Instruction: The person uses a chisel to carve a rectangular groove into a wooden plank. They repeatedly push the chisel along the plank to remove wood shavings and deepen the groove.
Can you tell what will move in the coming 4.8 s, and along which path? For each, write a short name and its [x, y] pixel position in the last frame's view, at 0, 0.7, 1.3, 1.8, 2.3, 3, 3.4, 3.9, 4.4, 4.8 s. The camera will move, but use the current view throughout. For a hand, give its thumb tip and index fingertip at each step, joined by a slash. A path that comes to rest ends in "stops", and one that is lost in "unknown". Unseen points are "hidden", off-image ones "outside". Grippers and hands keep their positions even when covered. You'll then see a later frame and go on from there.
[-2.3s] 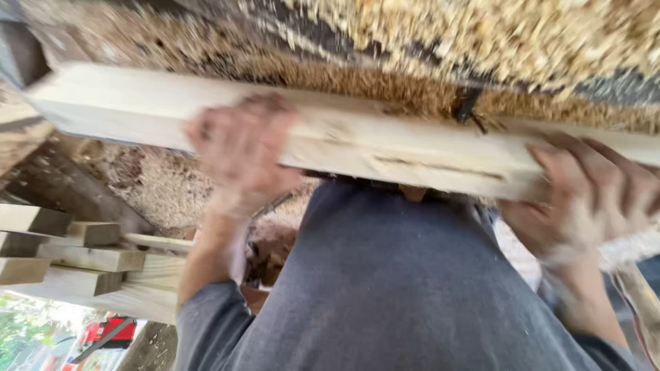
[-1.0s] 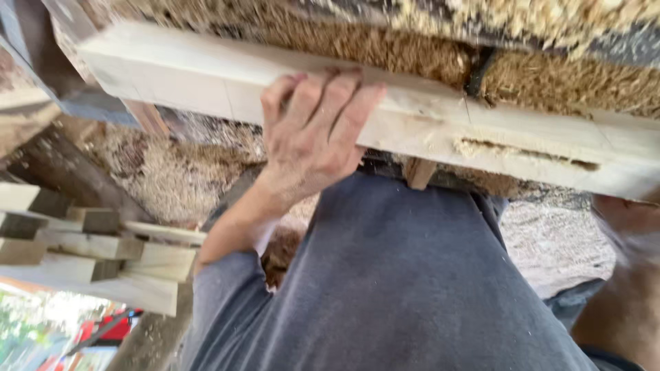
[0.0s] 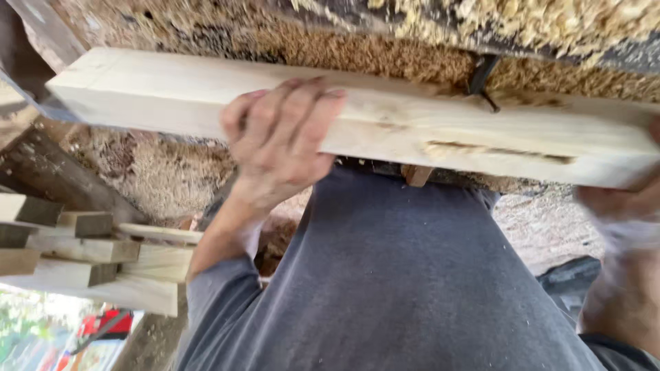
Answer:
pale wooden plank with carved slots: [376, 122] [326, 121] [361, 144] [484, 194] [484, 172] [489, 157] [492, 151] [502, 140] [493, 154] [505, 153]
left hand: [307, 113]/[325, 87] [253, 106]/[244, 90] [260, 141]/[258, 109] [319, 177]/[271, 140] [376, 177]/[333, 124] [350, 129]/[340, 127] [356, 124]/[341, 123] [352, 108]/[342, 102] [342, 122]/[333, 113] [341, 119]/[333, 112]
right hand: [540, 140]/[624, 118] [476, 158]/[553, 140] [502, 166]/[545, 160] [574, 214]/outside [515, 181]/[587, 149] [501, 190]/[601, 144] [496, 193]/[598, 148] [508, 180]/[617, 131] [511, 181]/[603, 138] [507, 188]/[615, 143]

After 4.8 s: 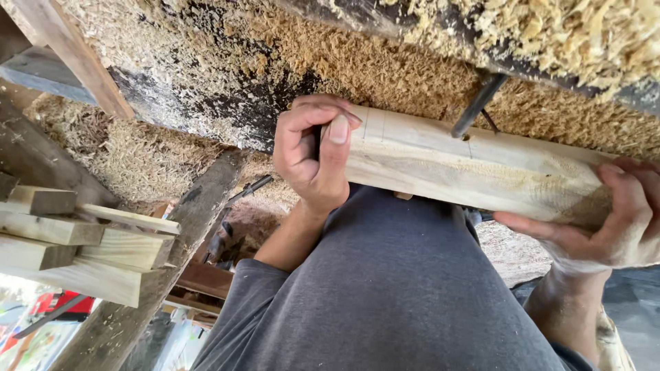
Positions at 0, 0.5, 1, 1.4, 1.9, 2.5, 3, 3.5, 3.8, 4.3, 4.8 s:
pale wooden plank with carved slots: [500, 175] [500, 169] [494, 166] [500, 176] [502, 173] [498, 175] [546, 196] [552, 206] [516, 181] [505, 172] [511, 169]
left hand: [337, 121]/[329, 113] [340, 115]/[332, 105] [339, 113]/[328, 102] [344, 131]/[338, 124] [349, 120]/[342, 112] [354, 118]/[349, 109] [343, 136]/[325, 116] [430, 158]/[452, 199] [371, 142]/[319, 69] [362, 133]/[356, 123] [362, 125]/[353, 116]
right hand: [495, 209]/[606, 177] [499, 219]/[612, 177] [512, 207]/[607, 163] [513, 216]/[614, 178] [509, 218]/[621, 175] [517, 207]/[610, 169] [494, 216]/[594, 179] [549, 268]/[651, 186] [547, 249]/[651, 166] [482, 198]/[574, 164] [480, 202]/[576, 174]

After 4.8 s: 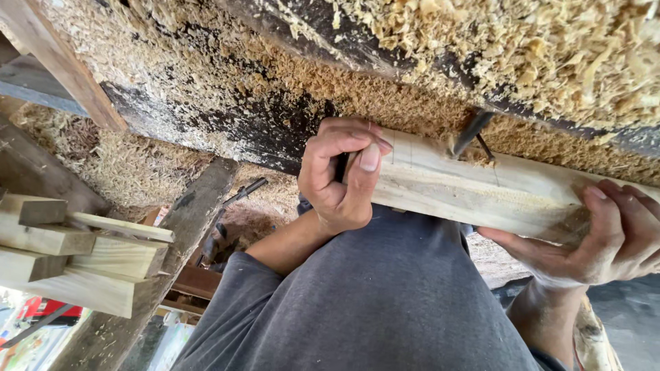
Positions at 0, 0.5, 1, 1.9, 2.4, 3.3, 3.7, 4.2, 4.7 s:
pale wooden plank with carved slots: [516, 196] [526, 187] [530, 204] [530, 186] [531, 201] [529, 190] [521, 194] [532, 202] [531, 198]
left hand: [369, 150]/[360, 142] [382, 126]/[373, 118] [384, 154]/[375, 147] [382, 137]/[377, 125] [387, 160]/[381, 153] [392, 142]/[385, 134] [394, 146]/[391, 135] [401, 159]/[394, 151] [405, 154]/[397, 147]
right hand: [481, 222]/[579, 199] [490, 217]/[598, 193] [497, 220]/[594, 195] [513, 210]/[616, 174] [504, 217]/[611, 192] [503, 218]/[620, 191] [512, 214]/[623, 186] [509, 228]/[614, 195] [515, 231]/[602, 183]

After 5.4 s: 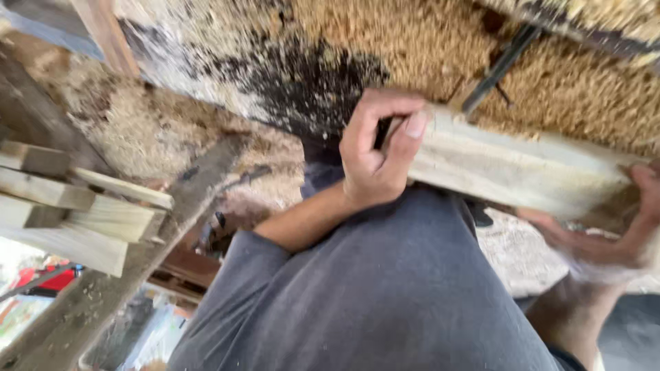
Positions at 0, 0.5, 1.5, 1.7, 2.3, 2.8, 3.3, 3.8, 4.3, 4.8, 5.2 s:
pale wooden plank with carved slots: [541, 175] [551, 173] [550, 168] [551, 169] [541, 172] [550, 167] [534, 158] [504, 169] [490, 150] [490, 149] [531, 183]
left hand: [416, 112]/[412, 100] [426, 112]/[421, 98] [433, 98]/[434, 83] [420, 101]/[419, 85] [429, 85]/[427, 66] [436, 90]/[432, 70] [397, 76]/[390, 59] [375, 77]/[369, 66] [348, 78]/[340, 62] [348, 48]/[341, 34] [415, 75]/[412, 59]
right hand: [525, 205]/[623, 169] [529, 215]/[635, 174] [532, 192]/[640, 157] [520, 194]/[637, 164] [508, 198]/[626, 168] [522, 191]/[642, 162] [491, 187]/[605, 162] [477, 193]/[580, 157] [456, 182]/[549, 153] [454, 179]/[549, 147] [493, 197]/[581, 177]

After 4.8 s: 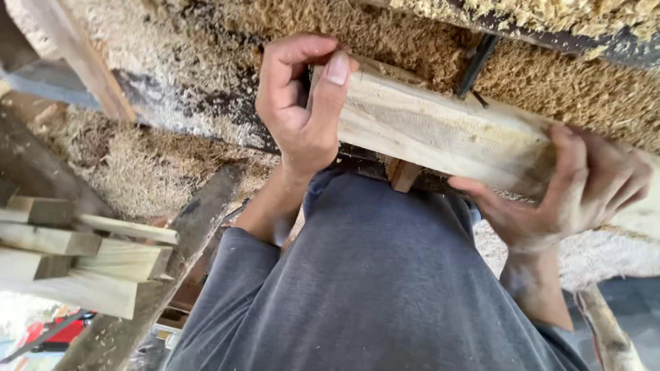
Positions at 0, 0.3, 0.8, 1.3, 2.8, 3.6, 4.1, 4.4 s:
pale wooden plank with carved slots: [495, 144] [542, 174] [487, 137] [515, 138] [565, 150] [639, 178] [491, 210] [497, 215]
left hand: [337, 60]/[327, 48] [408, 79]/[402, 64] [377, 67]/[374, 39] [385, 62]/[379, 41] [352, 33]/[351, 8] [353, 37]/outside [377, 182]/[343, 175] [369, 171]/[343, 173]
right hand: [460, 180]/[553, 135] [502, 193]/[590, 161] [487, 168]/[576, 137] [508, 153]/[600, 114] [476, 149]/[578, 97] [484, 127]/[608, 54] [436, 191]/[514, 199] [481, 204]/[545, 206]

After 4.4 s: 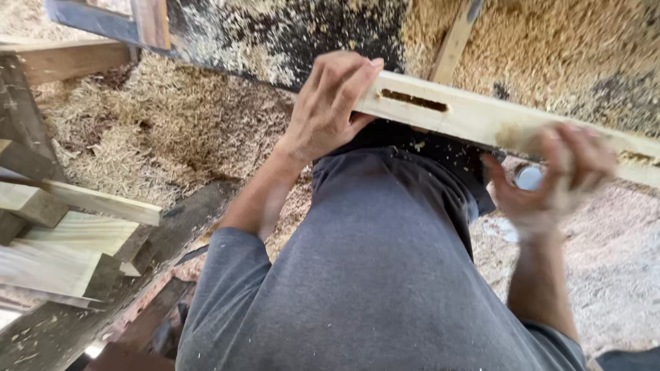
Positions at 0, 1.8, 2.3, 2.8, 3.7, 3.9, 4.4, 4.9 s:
pale wooden plank with pencil lines: hidden hidden hidden [75, 185] [234, 168] [322, 155] [457, 120] [446, 114]
right hand: [488, 150]/[548, 122] outside [401, 97]/[412, 71] [319, 155]/[315, 127] [420, 168]/[407, 141] [613, 175]/[558, 143] unknown

